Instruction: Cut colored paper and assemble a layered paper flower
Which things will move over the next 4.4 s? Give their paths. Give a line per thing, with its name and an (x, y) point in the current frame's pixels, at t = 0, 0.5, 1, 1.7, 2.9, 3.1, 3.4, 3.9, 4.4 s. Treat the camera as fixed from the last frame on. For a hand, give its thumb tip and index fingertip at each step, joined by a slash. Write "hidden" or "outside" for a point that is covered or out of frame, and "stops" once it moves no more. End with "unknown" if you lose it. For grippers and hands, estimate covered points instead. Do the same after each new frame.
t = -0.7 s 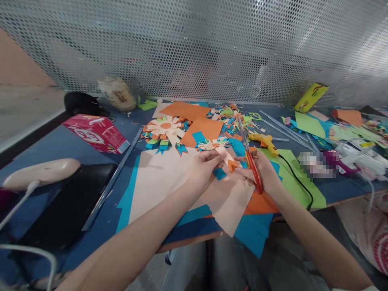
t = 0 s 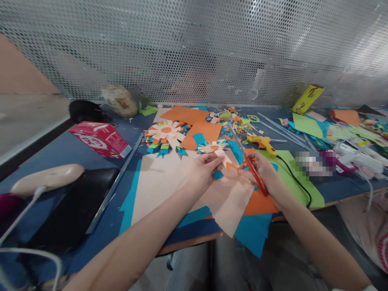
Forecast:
red-handled scissors: (249, 162) (261, 110) (242, 140) (261, 110) (228, 142) (230, 141) (224, 144) (225, 143) (227, 142)
layered paper flower with ribbon tails: (213, 149) (213, 148) (219, 148) (210, 117) (177, 111) (174, 109) (179, 111) (179, 111) (176, 112)
left hand: (226, 157)/(220, 163) (226, 157)/(221, 162) (227, 159)/(224, 163) (207, 136)/(207, 130) (182, 121)/(177, 119) (179, 119)/(175, 117) (182, 122)/(179, 117) (184, 123)/(180, 120) (181, 123)/(177, 120)
right hand: (236, 171)/(246, 161) (259, 112)/(265, 111) (223, 138)/(231, 141) (232, 112)/(246, 112) (209, 141)/(225, 133) (212, 139)/(226, 134) (208, 143)/(223, 138) (208, 143)/(224, 135) (214, 140)/(227, 134)

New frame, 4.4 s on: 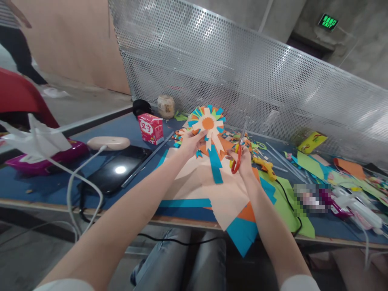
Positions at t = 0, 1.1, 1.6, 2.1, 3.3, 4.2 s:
red-handled scissors: (239, 151) (237, 158) (237, 166) stops
layered paper flower with ribbon tails: (208, 124) (205, 126) (216, 137) (219, 148) (239, 138) (254, 139)
left hand: (209, 132)/(206, 129) (206, 135)/(201, 131) (214, 144)/(210, 141) (211, 146)/(208, 145) (208, 137)/(207, 137) (206, 134)/(203, 131)
right hand: (228, 149)/(238, 149) (229, 156)/(236, 157) (227, 149)/(231, 145) (230, 158)/(226, 162) (242, 144)/(249, 143) (255, 143)/(259, 145)

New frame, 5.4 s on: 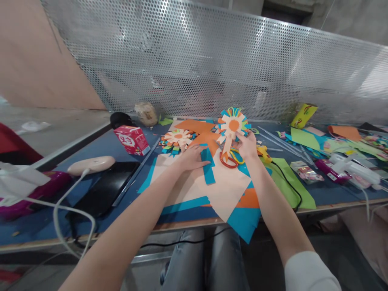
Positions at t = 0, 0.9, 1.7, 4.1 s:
red-handled scissors: (229, 158) (229, 158) (229, 158) (228, 149)
layered paper flower with ribbon tails: (233, 126) (227, 128) (230, 125) (160, 114)
right hand: (236, 131)/(244, 130) (229, 134)/(237, 131) (234, 131)/(242, 128) (213, 154)/(222, 150)

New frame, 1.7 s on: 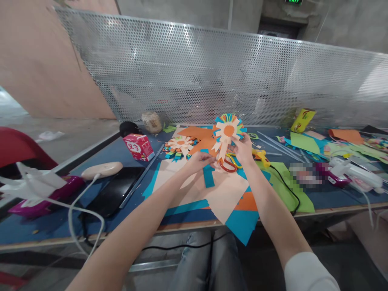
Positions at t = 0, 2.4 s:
red-handled scissors: (229, 163) (227, 154)
layered paper flower with ribbon tails: (229, 131) (163, 123)
left hand: (217, 160)/(216, 160) (183, 134)/(172, 124)
right hand: (232, 136)/(240, 133) (212, 158)/(220, 154)

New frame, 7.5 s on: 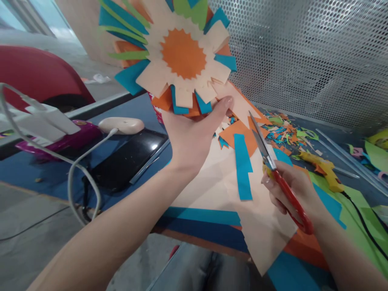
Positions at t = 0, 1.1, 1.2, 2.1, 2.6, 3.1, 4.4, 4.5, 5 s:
red-handled scissors: (275, 171) (284, 174) (286, 174) (285, 176) (285, 176) (285, 175) (290, 166) (289, 161) (284, 165)
layered paper flower with ribbon tails: (183, 54) (218, 66) (216, 61) (221, 66) (220, 67) (219, 66) (208, 69) (214, 74) (209, 76)
left hand: (230, 103)/(216, 96) (238, 120)/(231, 90) (236, 118)/(227, 88) (237, 115)/(230, 89) (237, 113)/(228, 89) (236, 115)/(228, 88) (230, 111)/(221, 91) (234, 115)/(225, 92) (235, 110)/(224, 98)
right hand: (257, 177)/(268, 184) (272, 186)/(278, 178) (275, 186)/(280, 178) (273, 187)/(279, 184) (273, 185)/(282, 185) (272, 185)/(283, 187) (277, 173)/(284, 179) (276, 167)/(282, 174) (273, 173)/(284, 176)

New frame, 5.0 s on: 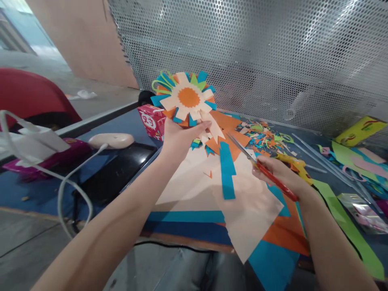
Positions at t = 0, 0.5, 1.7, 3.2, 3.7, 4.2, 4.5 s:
layered paper flower with ribbon tails: (189, 98) (188, 97) (193, 98) (194, 99) (197, 100) (200, 102) (201, 102)
left hand: (212, 123)/(203, 113) (212, 123)/(200, 114) (212, 127)/(205, 120) (212, 128)/(207, 121) (214, 129)/(209, 120) (214, 130)/(210, 121) (216, 132)/(210, 119)

